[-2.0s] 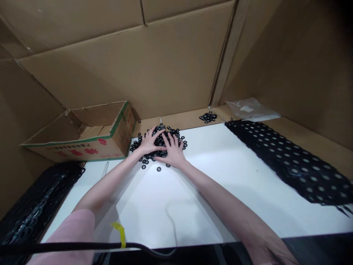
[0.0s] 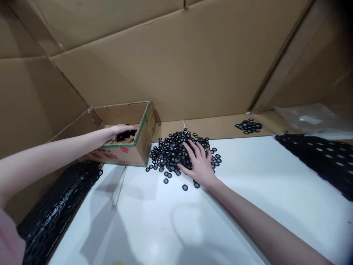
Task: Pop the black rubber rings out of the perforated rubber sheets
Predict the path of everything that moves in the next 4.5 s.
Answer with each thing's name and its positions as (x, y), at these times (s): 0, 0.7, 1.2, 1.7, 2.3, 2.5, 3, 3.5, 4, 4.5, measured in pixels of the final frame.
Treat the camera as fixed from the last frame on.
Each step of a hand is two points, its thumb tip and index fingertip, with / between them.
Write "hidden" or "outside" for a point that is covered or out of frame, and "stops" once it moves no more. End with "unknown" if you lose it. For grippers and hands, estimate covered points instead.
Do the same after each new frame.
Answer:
pile of black rubber rings: (176, 152) (176, 152) (176, 152) (183, 155) (184, 153) (183, 152) (185, 152) (181, 154) stops
handful of black rubber rings: hidden hidden hidden hidden hidden hidden (183, 146) (174, 134) (171, 132) (145, 113)
right hand: (180, 162)/(185, 142) (180, 162)/(184, 143) (181, 159)/(187, 142) (196, 150)/(197, 138) (194, 150)/(195, 139) (194, 150)/(194, 140) (194, 150)/(195, 139) (194, 151)/(195, 139) (178, 167)/(178, 148) (178, 169)/(174, 155)

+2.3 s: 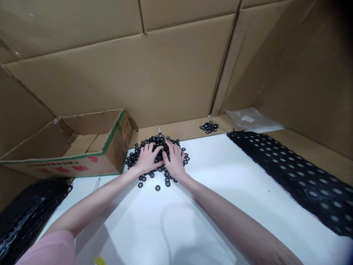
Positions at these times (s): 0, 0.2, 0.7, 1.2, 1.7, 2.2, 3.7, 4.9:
handful of black rubber rings: hidden hidden (156, 149) (145, 139) (143, 137) (114, 121) hidden hidden
left hand: (163, 160)/(162, 147) (162, 159)/(163, 148) (163, 151)/(162, 145) (150, 127)/(151, 135) (144, 126)/(145, 133) (110, 106)/(118, 116) (107, 145)/(108, 138) (154, 165)/(145, 148)
right hand: (165, 152)/(165, 141) (164, 152)/(165, 142) (164, 152)/(165, 142) (164, 152)/(166, 142) (150, 169)/(149, 152) (151, 171)/(147, 158) (156, 158)/(152, 150) (168, 149)/(168, 141)

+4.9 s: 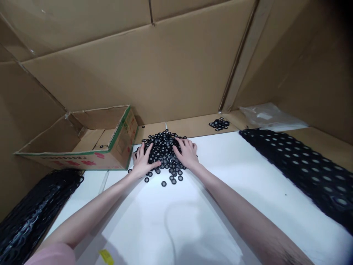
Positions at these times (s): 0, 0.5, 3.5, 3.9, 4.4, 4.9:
left hand: (160, 162)/(152, 144) (163, 157)/(157, 149) (103, 111)/(111, 106) (156, 129)/(155, 125) (152, 125)/(152, 127) (165, 130)/(168, 131)
right hand: (175, 146)/(175, 138) (174, 147)/(175, 138) (170, 151)/(170, 142) stops

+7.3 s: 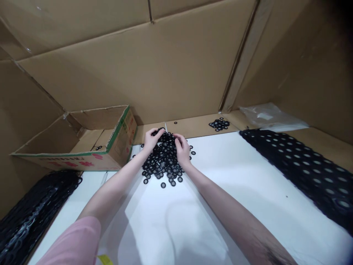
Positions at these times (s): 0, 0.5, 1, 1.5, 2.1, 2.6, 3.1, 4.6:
handful of black rubber rings: (158, 133) (151, 129) (103, 108) (102, 145) hidden hidden hidden hidden
left hand: (164, 130)/(163, 132) (153, 115)/(153, 125) (100, 92)/(109, 106) (120, 142)/(113, 144) (112, 147)/(116, 144) (160, 115)/(162, 113) (183, 127)/(180, 124) (177, 161)/(174, 153)
right hand: (177, 139)/(173, 136) (170, 143)/(166, 138) (164, 148)/(161, 144) (164, 148)/(161, 145) (164, 148)/(161, 145) (163, 149)/(161, 145) (163, 149)/(161, 145) (178, 139)/(173, 140)

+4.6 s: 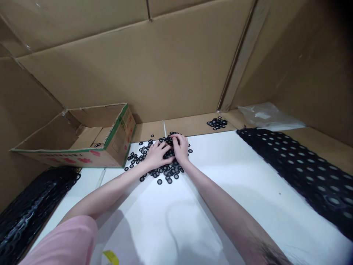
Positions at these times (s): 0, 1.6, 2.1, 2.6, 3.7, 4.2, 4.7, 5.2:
handful of black rubber rings: (168, 150) hidden (100, 141) hidden hidden hidden hidden hidden

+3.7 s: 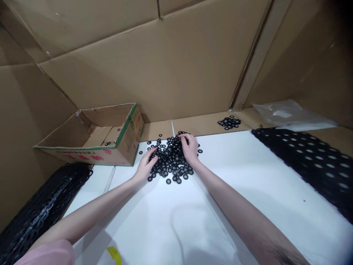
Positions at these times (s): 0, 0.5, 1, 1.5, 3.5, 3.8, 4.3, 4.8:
left hand: (156, 157)/(157, 148) (152, 152)/(151, 145) (175, 183)/(172, 152) (176, 179)/(173, 165) unknown

